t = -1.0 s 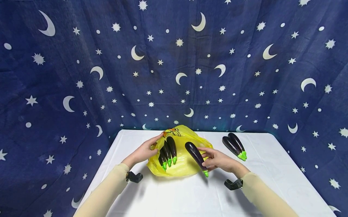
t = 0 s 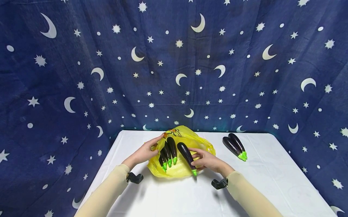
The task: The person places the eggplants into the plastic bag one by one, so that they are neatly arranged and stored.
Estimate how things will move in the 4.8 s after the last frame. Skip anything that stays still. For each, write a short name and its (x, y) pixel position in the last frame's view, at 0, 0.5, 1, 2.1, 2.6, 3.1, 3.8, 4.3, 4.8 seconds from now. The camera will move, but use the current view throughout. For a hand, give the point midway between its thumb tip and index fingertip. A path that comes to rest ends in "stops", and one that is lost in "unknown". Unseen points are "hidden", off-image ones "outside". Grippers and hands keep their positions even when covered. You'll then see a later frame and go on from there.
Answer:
dark purple eggplant with green stem: (187, 157) (185, 155) (182, 151) (182, 149) stops
right hand: (191, 157) (188, 154) (185, 151) (184, 148) (182, 148) stops

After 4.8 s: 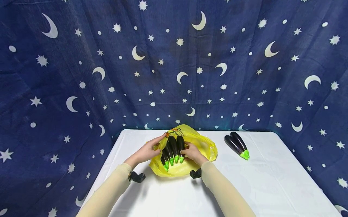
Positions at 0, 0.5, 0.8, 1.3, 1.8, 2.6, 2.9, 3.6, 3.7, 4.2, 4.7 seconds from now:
right hand: (183, 148) (184, 148) (185, 150) (188, 153) (199, 154) (218, 148) (226, 144) (245, 142) stops

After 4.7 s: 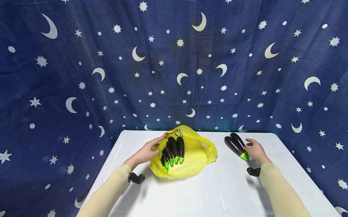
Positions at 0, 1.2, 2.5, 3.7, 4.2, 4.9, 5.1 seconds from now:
dark purple eggplant with green stem: (240, 145) (247, 148) (253, 156) stops
right hand: (248, 144) (254, 149) (258, 155) stops

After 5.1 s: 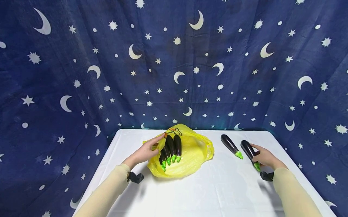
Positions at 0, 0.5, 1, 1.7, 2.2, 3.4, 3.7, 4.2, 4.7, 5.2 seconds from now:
dark purple eggplant with green stem: (250, 154) (248, 148) (238, 146) (227, 146) (220, 148) (203, 158) (199, 159) (191, 159) (186, 157) (186, 154)
right hand: (254, 153) (253, 148) (243, 146) (232, 147) (226, 148) (208, 157) (203, 158) (195, 158) (189, 156) (188, 153)

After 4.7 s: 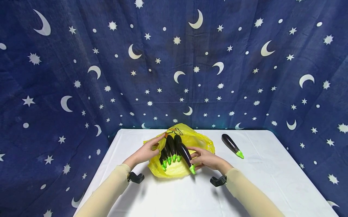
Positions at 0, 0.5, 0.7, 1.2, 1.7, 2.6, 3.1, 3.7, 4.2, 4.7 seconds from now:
dark purple eggplant with green stem: (186, 157) (186, 154) (186, 152) (185, 148) stops
right hand: (189, 156) (189, 153) (189, 152) (187, 148) (187, 145) (188, 145) (188, 145) (189, 146) (188, 147) (191, 148)

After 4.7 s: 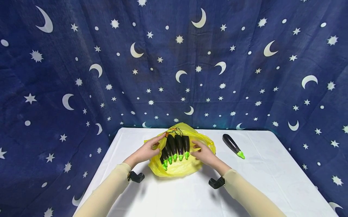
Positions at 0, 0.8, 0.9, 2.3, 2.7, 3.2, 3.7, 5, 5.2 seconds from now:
right hand: (193, 148) (202, 147) (204, 146) (238, 143) (239, 143) (240, 144) (240, 145) (238, 148) (238, 148)

